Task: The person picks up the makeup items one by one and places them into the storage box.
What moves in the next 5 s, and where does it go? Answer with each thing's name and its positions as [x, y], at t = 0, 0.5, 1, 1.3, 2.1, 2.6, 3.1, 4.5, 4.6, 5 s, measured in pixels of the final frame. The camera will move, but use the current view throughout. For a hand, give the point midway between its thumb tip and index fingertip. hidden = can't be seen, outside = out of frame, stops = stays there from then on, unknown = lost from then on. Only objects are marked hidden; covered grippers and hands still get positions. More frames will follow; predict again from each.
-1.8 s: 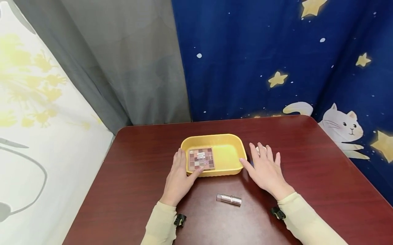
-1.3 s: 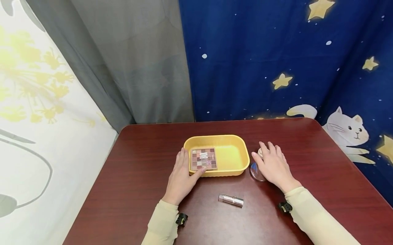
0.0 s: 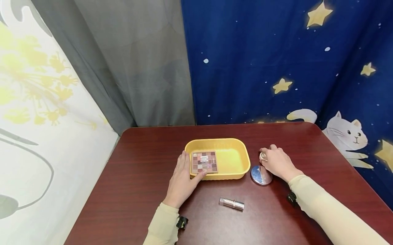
small white round concealer pot: [264, 157] [265, 157] [264, 156] [264, 155] [258, 149] [252, 148] [244, 148] [230, 152] [229, 152] [226, 154]
right hand: [258, 156] [260, 157] [259, 156] [258, 154] [252, 149] [246, 147] [238, 147] [224, 152] [224, 153] [222, 155]

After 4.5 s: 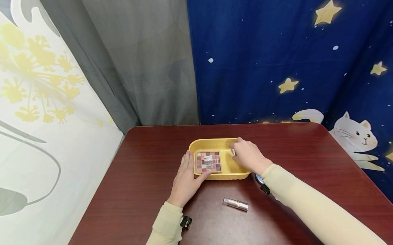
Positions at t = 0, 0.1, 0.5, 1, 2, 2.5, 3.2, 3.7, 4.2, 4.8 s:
small white round concealer pot: [235, 152] [233, 152] [230, 154] [227, 155] stops
right hand: [228, 152] [228, 153] [226, 155] [223, 155] [221, 156] [222, 157] [220, 154] [219, 150] stops

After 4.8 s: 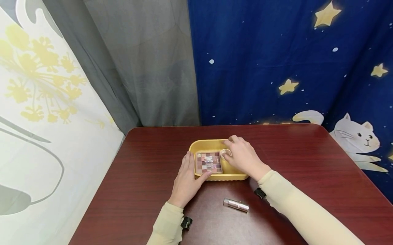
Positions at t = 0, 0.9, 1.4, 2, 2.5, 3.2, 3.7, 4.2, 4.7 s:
right hand: [220, 148] [222, 152] [226, 156] [231, 159] [235, 160] [243, 161] [248, 164] [250, 170] [251, 172]

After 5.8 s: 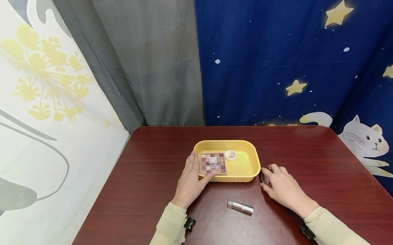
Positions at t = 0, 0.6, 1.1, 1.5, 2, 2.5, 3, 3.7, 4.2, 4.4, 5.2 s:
round mirrored compact: [270, 178] [270, 178] [271, 178] [272, 176] [273, 175] [275, 173] [276, 170] [268, 161] [260, 158] [258, 158] [253, 157]
right hand: [259, 177] [259, 177] [260, 177] [260, 176] [262, 174] [263, 172] [264, 168] [257, 160] [248, 156] [245, 156] [241, 157]

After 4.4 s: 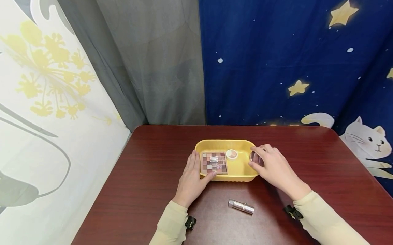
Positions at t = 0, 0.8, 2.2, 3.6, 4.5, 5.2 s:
round mirrored compact: [259, 158] [254, 157] [246, 160] [243, 164] stops
right hand: [247, 155] [242, 156] [235, 161] [235, 169] stops

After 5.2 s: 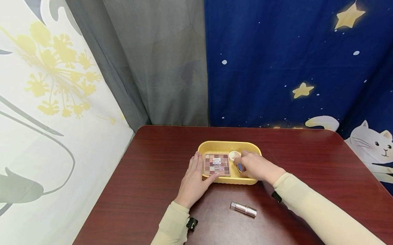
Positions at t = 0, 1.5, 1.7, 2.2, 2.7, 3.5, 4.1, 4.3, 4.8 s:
right hand: [237, 173] [234, 170] [233, 168] [234, 165] [233, 162] [234, 161] [235, 160] [236, 160] [238, 161]

